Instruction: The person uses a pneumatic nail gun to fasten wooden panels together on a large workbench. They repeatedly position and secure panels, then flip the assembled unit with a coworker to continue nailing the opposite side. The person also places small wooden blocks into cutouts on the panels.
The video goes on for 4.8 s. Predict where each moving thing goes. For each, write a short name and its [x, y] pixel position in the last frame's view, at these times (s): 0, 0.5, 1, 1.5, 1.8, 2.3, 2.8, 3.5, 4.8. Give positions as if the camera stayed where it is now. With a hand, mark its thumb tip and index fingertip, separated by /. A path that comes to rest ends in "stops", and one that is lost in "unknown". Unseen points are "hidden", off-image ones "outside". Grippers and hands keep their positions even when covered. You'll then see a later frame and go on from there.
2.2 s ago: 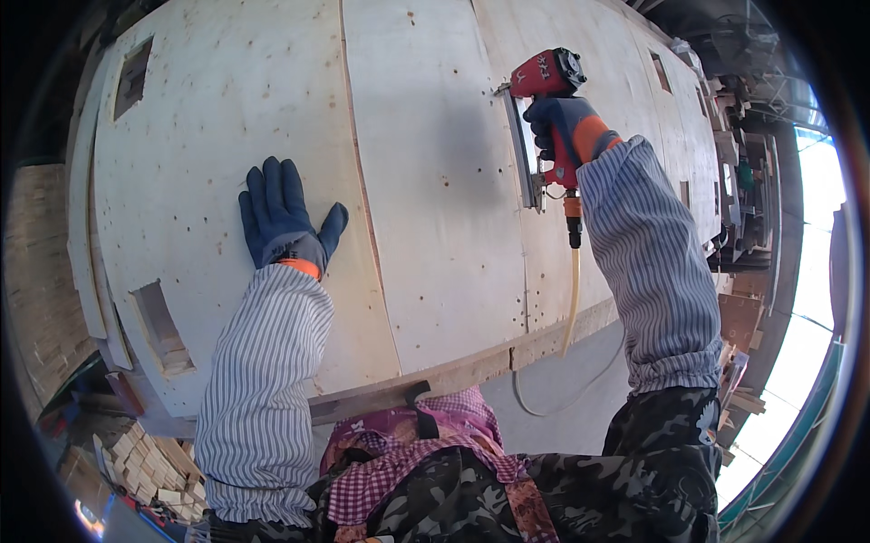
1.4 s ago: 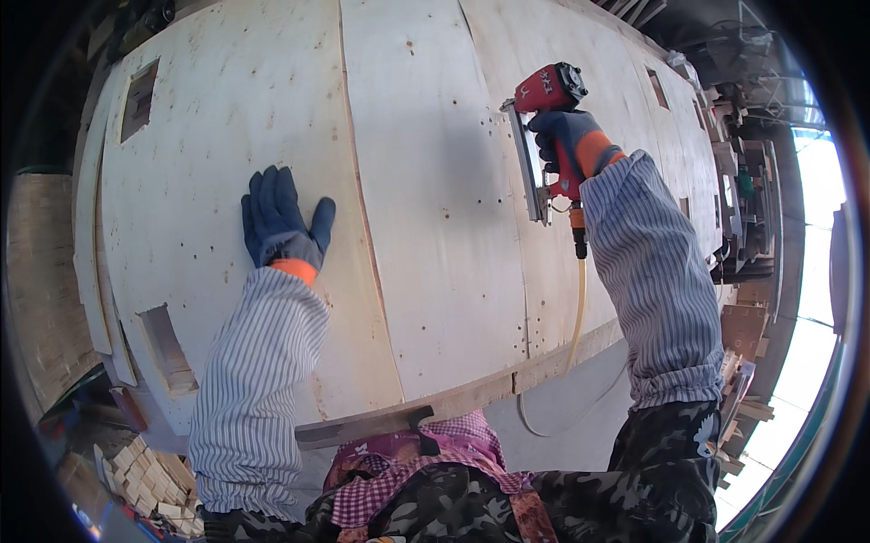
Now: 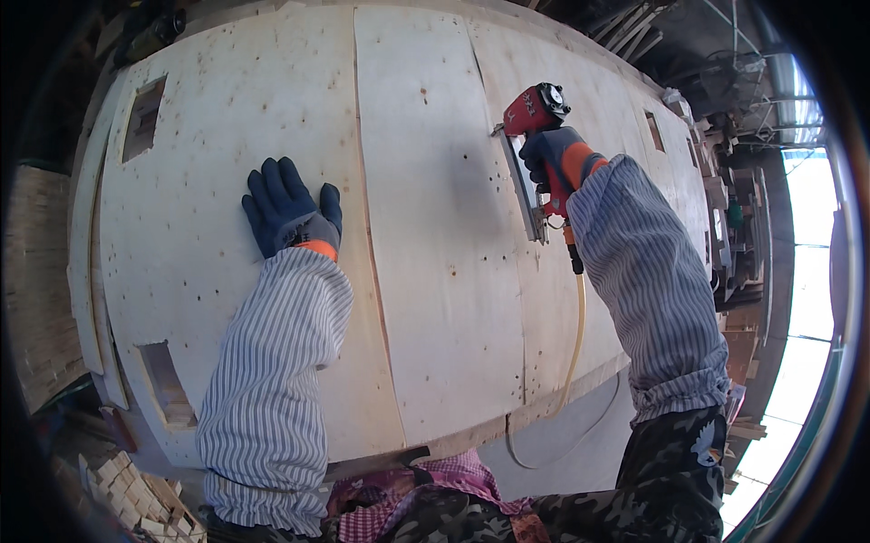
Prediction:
red pneumatic nail gun: [533, 121] [522, 75] [524, 80] [522, 82] [525, 82] [529, 66] [521, 61] [521, 60] [513, 38]
left hand: [322, 190]/[281, 163] [322, 193]/[281, 164] [322, 193]/[282, 162] [321, 195]/[283, 165] [311, 158]/[265, 137] [410, 158]/[411, 147] [421, 163]/[420, 152] stops
right hand: [527, 154]/[527, 156] [516, 103]/[517, 106] [518, 109]/[517, 110] [520, 116]/[519, 118] [520, 116]/[521, 119] [528, 93]/[522, 92] [520, 88]/[515, 87] [516, 86]/[512, 88] [510, 62]/[506, 67]

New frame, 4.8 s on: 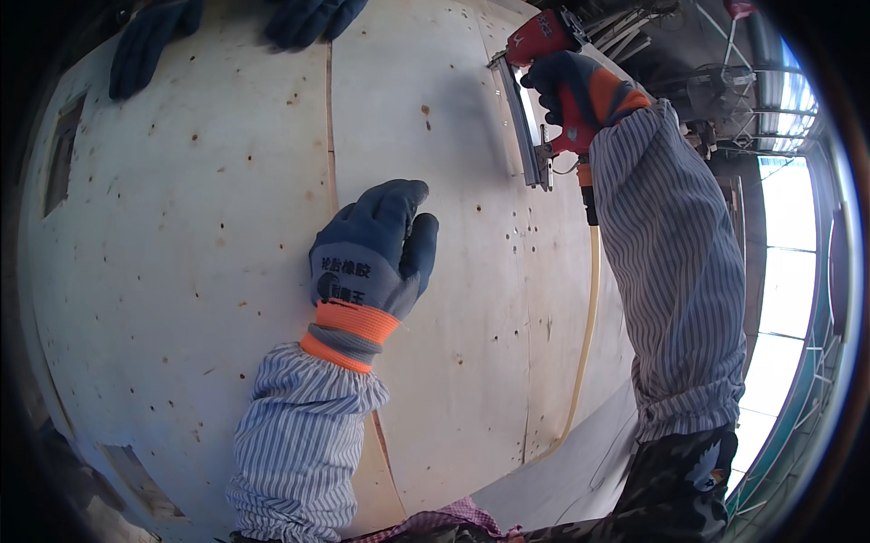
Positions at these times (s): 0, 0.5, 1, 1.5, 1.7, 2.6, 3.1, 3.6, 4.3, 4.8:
red pneumatic nail gun: [541, 45] [538, 42] [529, 12] [534, 14] [533, 15] [526, 9] outside [525, 4] [520, 5] [599, 298]
left hand: [420, 219]/[415, 195] [417, 220]/[415, 197] [420, 223]/[416, 196] [424, 227]/[417, 197] [423, 227]/[417, 196] [427, 228]/[420, 198] [427, 229]/[420, 196] [427, 231]/[421, 198] [425, 228]/[421, 198] [298, 170]/[301, 134]
right hand: [535, 75]/[526, 79] [529, 74]/[526, 82] [518, 34]/[514, 44] [522, 31]/[519, 43] [522, 34]/[518, 44] [518, 30]/[515, 37] [516, 15]/[513, 25] [520, 23]/[516, 30] [514, 30]/[513, 37] [588, 337]/[580, 326]

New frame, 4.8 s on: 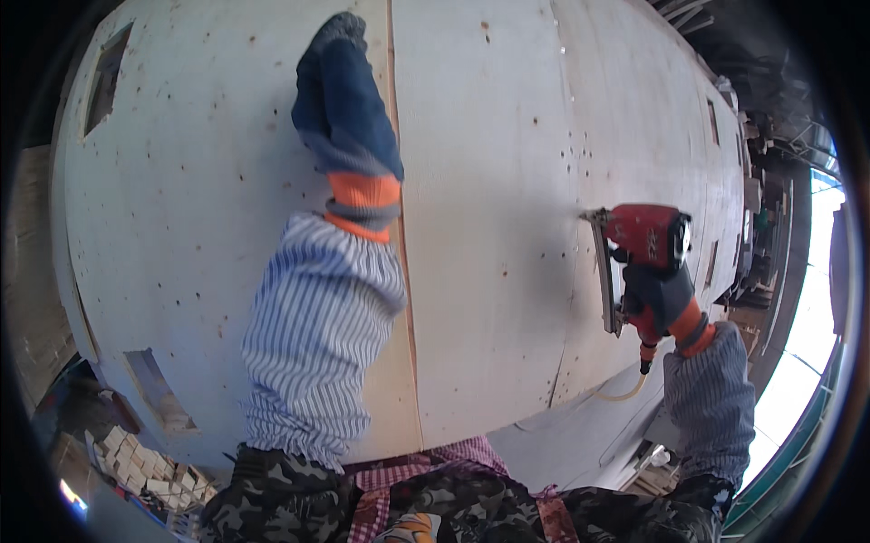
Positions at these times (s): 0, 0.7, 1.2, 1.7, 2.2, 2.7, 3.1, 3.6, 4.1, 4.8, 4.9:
red pneumatic nail gun: [646, 244] [589, 369] [576, 350] [655, 339] [686, 232] [683, 243] [681, 244] [678, 266] [681, 264] [675, 255] [674, 258]
left hand: [354, 58]/[358, 31] [469, 132]/[436, 58] [462, 387]/[466, 353] [445, 286]/[404, 256] [421, 278]/[382, 255] [429, 274]/[390, 252] stops
right hand: [630, 282]/[624, 270] [578, 382]/[580, 371] [565, 377]/[567, 365] [645, 348]/[640, 350] [673, 241]/[671, 246] [666, 258]/[666, 260] [666, 258]/[666, 259] [663, 282]/[662, 282] [667, 275]/[666, 276] stops

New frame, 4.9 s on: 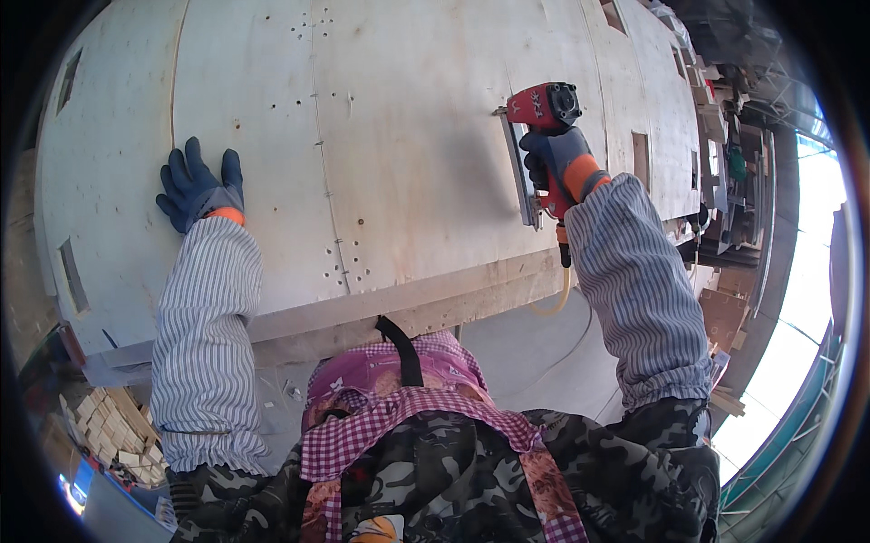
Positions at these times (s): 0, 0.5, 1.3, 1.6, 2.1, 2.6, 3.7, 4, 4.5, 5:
red pneumatic nail gun: [541, 118] [585, 150] [556, 104] [565, 131] [571, 154] [561, 138] [559, 115] [553, 115] [570, 169] [558, 159]
right hand: [524, 140]/[528, 140] [562, 158]/[564, 159] [537, 125]/[541, 128] [545, 150]/[546, 153] [547, 169]/[550, 169] [540, 157]/[540, 158] [539, 134]/[539, 138] [534, 136]/[536, 140] [551, 183]/[553, 184] [540, 184]/[540, 187]

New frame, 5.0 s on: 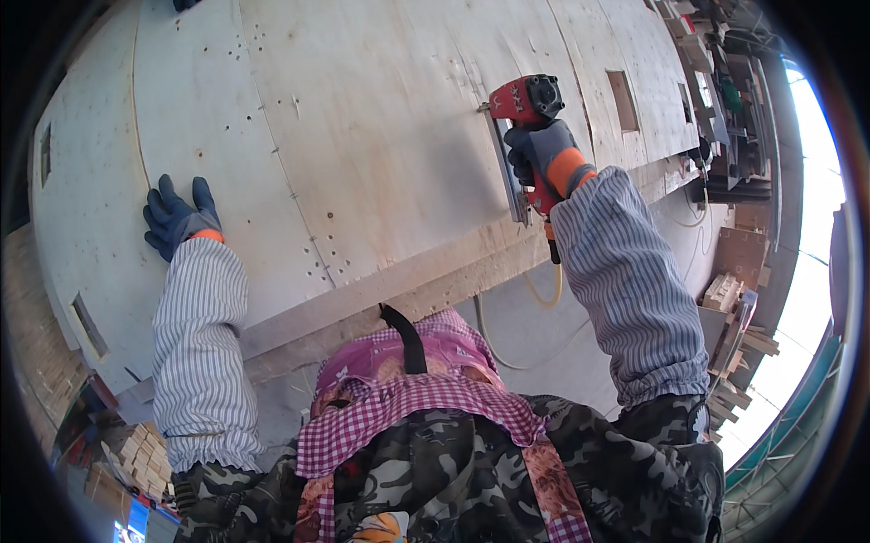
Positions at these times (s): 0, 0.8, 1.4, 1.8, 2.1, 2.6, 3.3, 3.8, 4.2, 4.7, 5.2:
red pneumatic nail gun: [525, 111] [532, 94] [524, 96] [525, 96] [521, 95] [501, 146] [574, 76] [547, 75] [541, 71] [553, 97] [564, 140]
left hand: [199, 185]/[165, 178] [198, 184]/[165, 178] [202, 187]/[166, 182] [200, 186]/[163, 179] [188, 192]/[153, 188] [249, 149]/[205, 170] [259, 141]/[213, 159] [517, 140]/[502, 100] [517, 139]/[501, 97] [507, 134]/[498, 100] [505, 132]/[497, 98]
right hand: [511, 140]/[512, 144] [517, 118]/[518, 124] [513, 118]/[514, 122] [515, 116]/[515, 122] [511, 117]/[509, 121] [507, 175]/[504, 173] [559, 97]/[561, 98] [539, 96]/[543, 96] [539, 93]/[540, 103] [552, 122]/[553, 125] [558, 159]/[555, 158]

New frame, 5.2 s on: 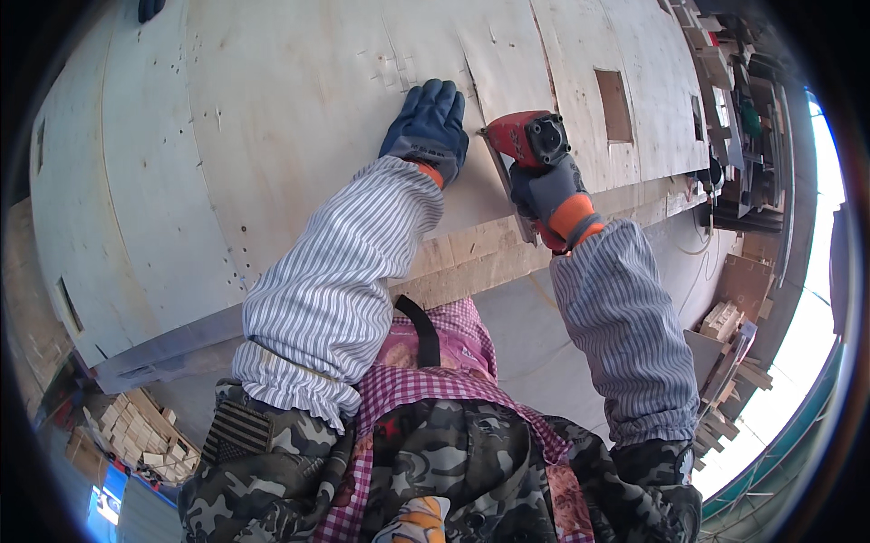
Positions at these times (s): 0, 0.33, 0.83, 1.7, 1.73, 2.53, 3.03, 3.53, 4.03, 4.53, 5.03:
red pneumatic nail gun: [527, 148] [551, 101] [505, 23] [509, 40] [510, 41] [514, 47] [496, 68] [512, 119] [506, 124] [503, 90] [556, 59]
left hand: [460, 136]/[454, 97] [456, 137]/[452, 101] [466, 138]/[460, 98] [470, 138]/[464, 98] [470, 138]/[464, 98] [469, 139]/[462, 101] [470, 160]/[477, 134] [370, 172]/[367, 140] [307, 150]/[283, 114] [307, 151]/[281, 116] unknown
right hand: [516, 171]/[514, 169] [531, 124]/[531, 122] [492, 47]/[494, 53] [497, 74]/[503, 74] [498, 75]/[503, 75] [503, 73]/[504, 76] [486, 95]/[489, 102] [502, 136]/[505, 149] [492, 162]/[495, 162] [480, 118]/[482, 120] [537, 78]/[536, 81]

